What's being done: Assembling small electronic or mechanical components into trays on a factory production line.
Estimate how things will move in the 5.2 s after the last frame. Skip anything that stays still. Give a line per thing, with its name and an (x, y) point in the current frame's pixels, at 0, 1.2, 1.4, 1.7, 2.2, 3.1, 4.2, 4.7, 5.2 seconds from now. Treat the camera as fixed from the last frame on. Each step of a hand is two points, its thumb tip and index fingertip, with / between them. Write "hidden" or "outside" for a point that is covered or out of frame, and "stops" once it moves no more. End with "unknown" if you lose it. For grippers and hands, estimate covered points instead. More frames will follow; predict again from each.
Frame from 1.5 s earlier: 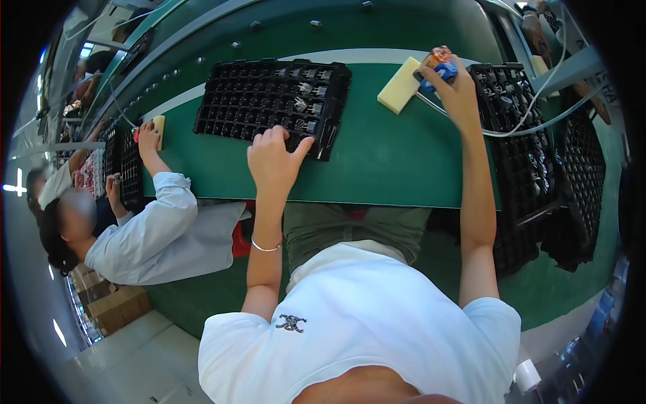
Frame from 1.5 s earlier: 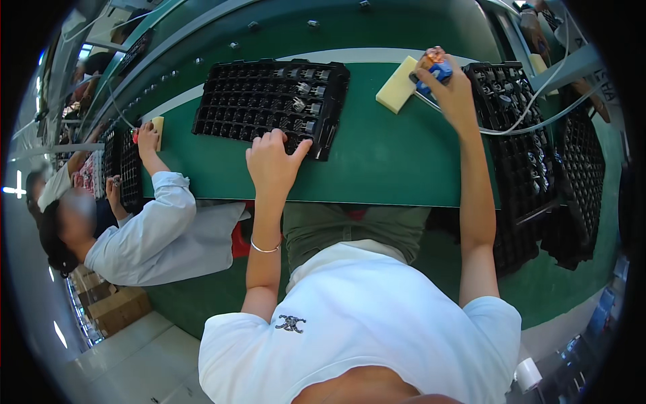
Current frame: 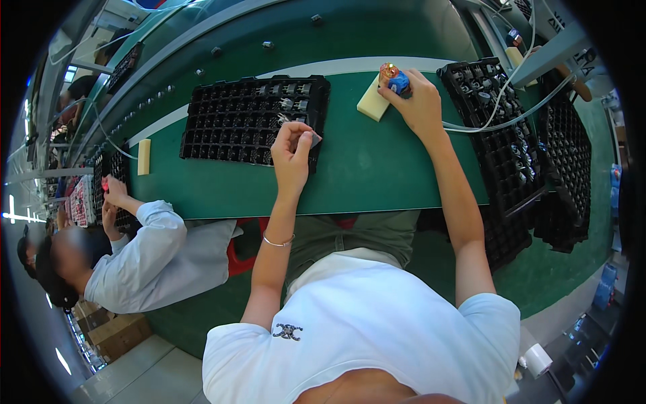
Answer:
blue corded tool with copper head: (396, 81) (397, 80) (397, 78) (397, 76) (405, 81) (349, 13) (363, 85) (363, 94) (363, 76)
small metal component: (314, 138) (321, 143) (322, 141) (320, 139) hidden hidden (328, 96) (331, 101) (337, 84)
left hand: (308, 131)/(310, 130) (315, 135)/(315, 134) (315, 134)/(316, 133) (316, 132)/(316, 132) (324, 134)/(326, 134) (333, 132)/(338, 133) (326, 94)/(326, 90) (334, 104)/(329, 99) (340, 90)/(333, 83)
right hand: (382, 88)/(394, 74) (385, 89)/(398, 78) (385, 88)/(398, 77) (386, 83)/(399, 73) (391, 87)/(400, 75) (340, 22)/(351, 15) (356, 70)/(353, 75) (354, 80)/(352, 82) (355, 65)/(350, 70)

